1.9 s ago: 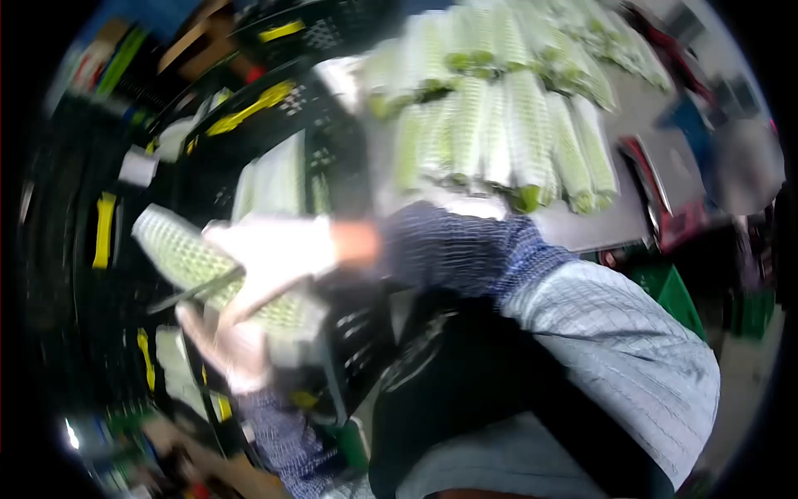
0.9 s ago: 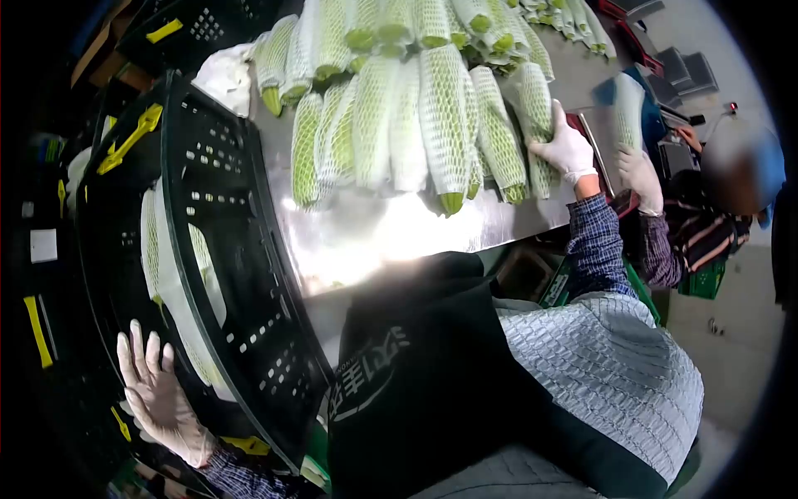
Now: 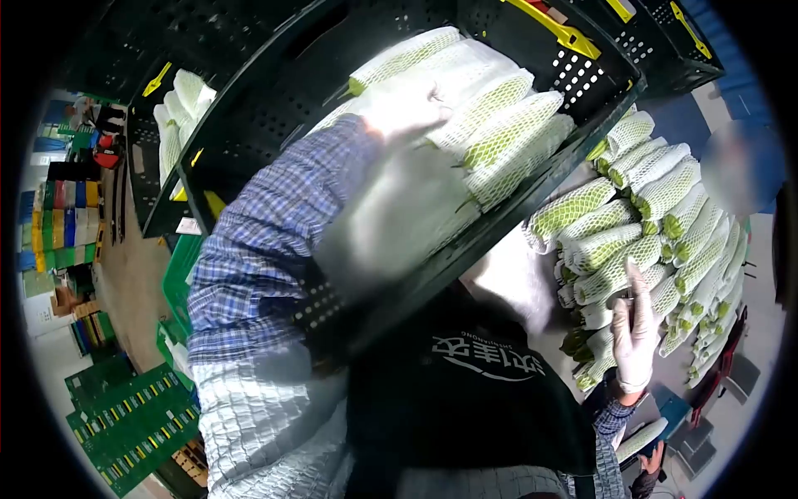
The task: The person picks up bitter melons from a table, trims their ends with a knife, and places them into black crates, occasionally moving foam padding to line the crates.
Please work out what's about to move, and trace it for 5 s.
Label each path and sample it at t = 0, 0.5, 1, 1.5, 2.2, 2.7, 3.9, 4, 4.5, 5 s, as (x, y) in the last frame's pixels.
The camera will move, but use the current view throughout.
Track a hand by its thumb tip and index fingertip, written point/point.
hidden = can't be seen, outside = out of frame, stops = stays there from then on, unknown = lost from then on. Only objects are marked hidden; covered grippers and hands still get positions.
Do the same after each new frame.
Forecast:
bitter melon in foam net: (484, 110) (484, 110) (491, 98) (483, 94) (322, 181) (345, 265) (267, 173) (246, 155) (266, 229) (335, 202)
curved knife: hidden hidden (625, 254) (630, 252) (715, 200) hidden (301, 404) (304, 397) (257, 387) (258, 363)
left hand: (445, 118)/(437, 105) (501, 117)/(488, 98) (503, 127)/(479, 112) (492, 127)/(474, 113) (390, 245)/(407, 181) (397, 324)/(411, 261) (342, 270)/(363, 180) (348, 263)/(369, 181) (386, 259)/(381, 158) (325, 197)/(357, 133)
right hand: (619, 301)/(634, 263) (623, 291)/(635, 257) (604, 293)/(621, 257) (608, 301)/(641, 273) (654, 208)/(651, 166) (626, 43)/outside (340, 347)/(288, 345) (354, 341)/(288, 342) (340, 340)/(453, 326) (344, 324)/(308, 319)

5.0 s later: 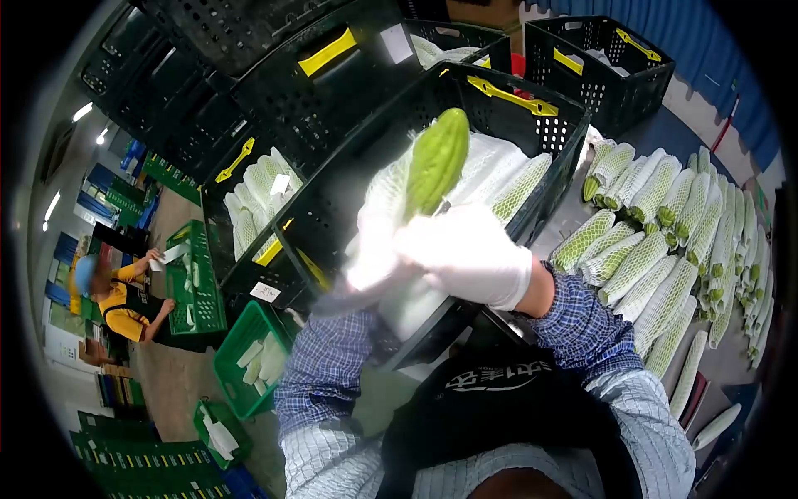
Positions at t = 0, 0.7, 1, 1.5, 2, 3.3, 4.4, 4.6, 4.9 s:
bitter melon in foam net: (418, 185) (433, 194) (414, 188) (235, 256) (224, 349) hidden hidden hidden hidden
bitter melon in foam net: (519, 187) (519, 187) (519, 187) (519, 187) (519, 187) (506, 194) (416, 182) (410, 177) (413, 163)
curved knife: (362, 293) (381, 309) (396, 335) (617, 204) (520, 201) (534, 185) (417, 252) (402, 250) (360, 265)
left hand: (408, 197)/(419, 172) (416, 202)/(414, 170) (433, 210)/(413, 163) (223, 262)/(238, 220) (210, 340)/(214, 339) (526, 184)/(516, 195) (446, 251)/(446, 204) (438, 240)/(441, 201) (435, 232)/(431, 195)
right hand: (421, 263)/(403, 246) (427, 275)/(411, 268) (451, 288)/(423, 259) (546, 182)/(540, 156) (476, 199)/(467, 186) (529, 194)/(518, 176) (433, 193)/(417, 108) (443, 181)/(445, 151) (416, 237)/(398, 196)

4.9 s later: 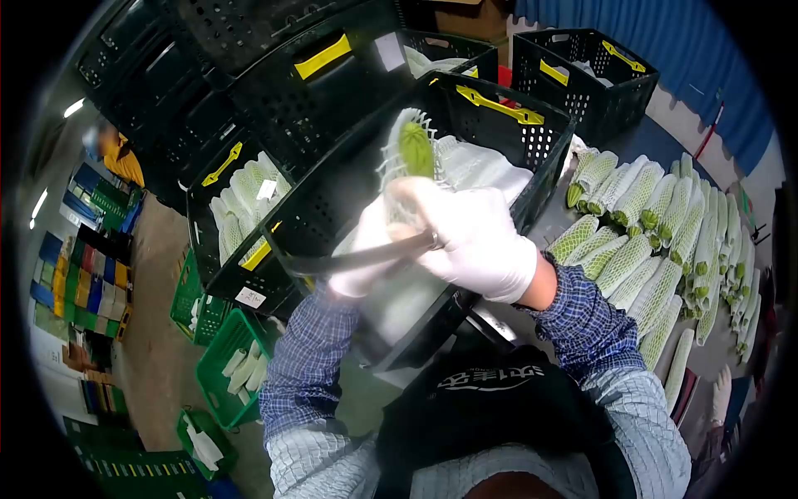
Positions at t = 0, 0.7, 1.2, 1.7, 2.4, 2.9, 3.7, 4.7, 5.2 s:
bitter melon in foam net: (410, 162) (401, 171) (444, 232) (388, 213) (347, 210) (396, 183) (353, 177) (417, 201) (397, 199)
curved knife: (359, 258) (357, 271) (501, 105) (417, 145) (417, 167) (447, 109) hidden (431, 152) (497, 128)
left hand: (430, 229)/(425, 195) (417, 245)/(410, 206) (422, 213)/(402, 186) (371, 192)/(321, 155) (368, 216)/(369, 177) (410, 240)/(397, 182) (393, 225)/(398, 196) (429, 259)/(414, 198) (414, 238)/(390, 184)
right hand: (415, 232)/(398, 191) (415, 254)/(384, 220) (478, 146)/(468, 154) (399, 222)/(388, 173) (413, 202)/(394, 168) (425, 136)/(419, 107) (406, 278)/(339, 255) (487, 139)/(467, 107) (490, 163)/(477, 148)

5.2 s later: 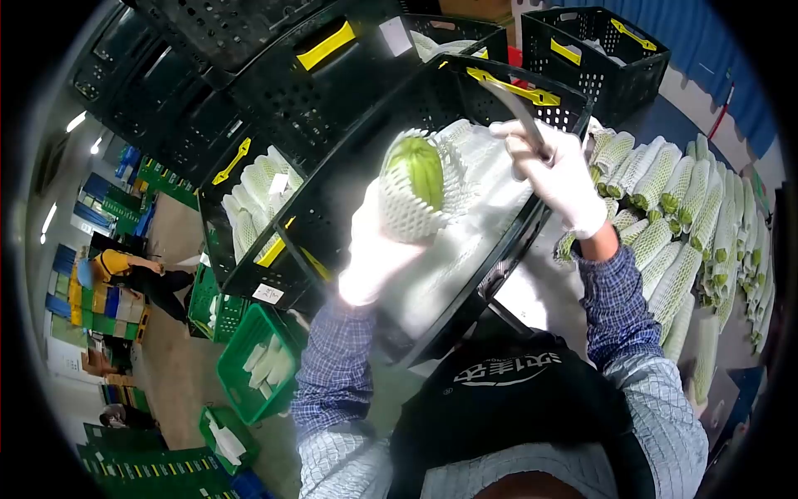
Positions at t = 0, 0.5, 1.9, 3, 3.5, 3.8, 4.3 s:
bitter melon in foam net: (414, 190) (402, 138) (665, 341) hidden hidden hidden hidden
curved knife: (516, 112) (390, 174) (702, 298) (623, 215) (580, 200) (546, 190) (474, 174)
white foam padding sheet: (455, 237) (455, 237) (455, 237) (475, 199) (203, 343) (383, 365) (369, 346)
left hand: (434, 230)/(405, 175) (306, 159)/(373, 136) (470, 167)/(462, 143) (443, 127)/(441, 125) (221, 395)/(220, 395) (406, 389)/(403, 389) (390, 354)/(397, 365)
right hand: (510, 149)/(496, 133) (422, 224)/(442, 129) (685, 305)/(690, 286) (611, 229)/(605, 214) (554, 179)/(548, 161) (499, 183)/(496, 162) (490, 186)/(477, 171)

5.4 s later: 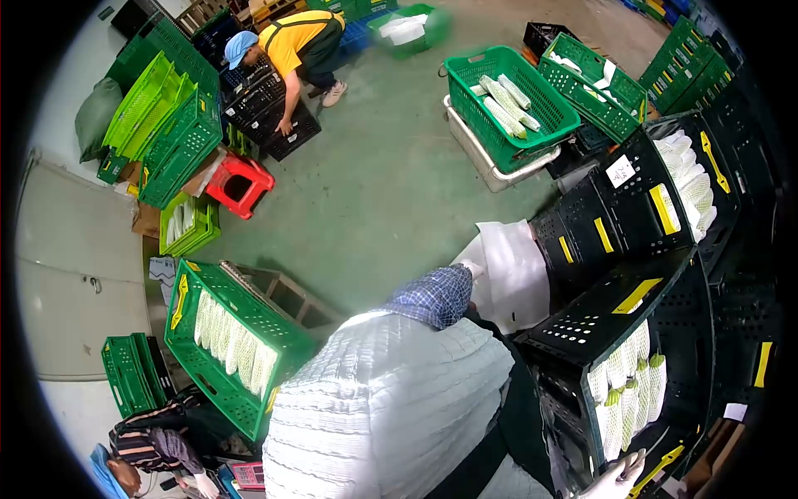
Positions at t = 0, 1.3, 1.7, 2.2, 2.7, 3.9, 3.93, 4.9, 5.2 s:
bitter melon in foam net: hidden (648, 379) (648, 379) (650, 382) (653, 390) (687, 361) (687, 359) (708, 375) (710, 383)
curved knife: (648, 452) outside outside outside outside outside outside (669, 492) outside
left hand: (483, 269)/(475, 274) (662, 392)/(667, 384) (654, 383)/(665, 371) (645, 390)/(661, 368) (654, 408)/(660, 389) (730, 379)/(720, 393) (728, 375)/(718, 390) (726, 433)/(727, 430) unknown
right hand: (636, 459)/(642, 452) outside outside outside outside (611, 495)/(637, 492) (613, 495)/(641, 492) (656, 483)/(670, 461) (649, 492)/(669, 464)

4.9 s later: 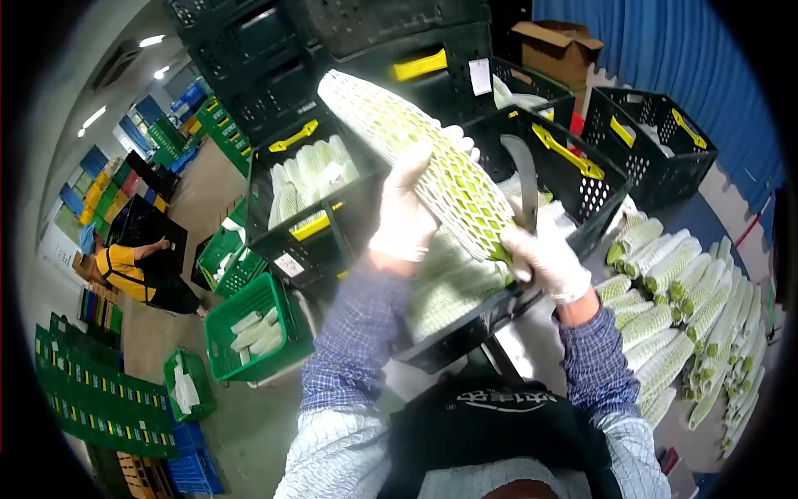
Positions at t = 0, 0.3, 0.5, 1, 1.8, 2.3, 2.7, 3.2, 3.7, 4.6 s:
bitter melon in foam net: (421, 165) (420, 165) (421, 167) (431, 151) (506, 214) (464, 169) (547, 202) (683, 360) (652, 430) (666, 394)
curved knife: (525, 181) (547, 202) (547, 198) (601, 168) (654, 239) (612, 210) (634, 229) hidden hidden hidden
left hand: (420, 150)/(440, 127) (357, 121)/(398, 88) (395, 147)/(431, 105) (463, 193)/(435, 145) (486, 206)/(472, 166) (497, 157)/(503, 133) (590, 160)/(595, 150) (547, 182)/(551, 173) (501, 168)/(511, 166) (489, 207)/(479, 194)
right hand: (501, 229)/(487, 207) (494, 257)/(486, 212) (485, 255)/(482, 212) (548, 199)/(540, 180) (585, 239)/(579, 213) (564, 231)/(550, 196) (588, 253)/(578, 211) (665, 372)/(677, 352) (641, 435)/(654, 445) (645, 371)/(656, 350)

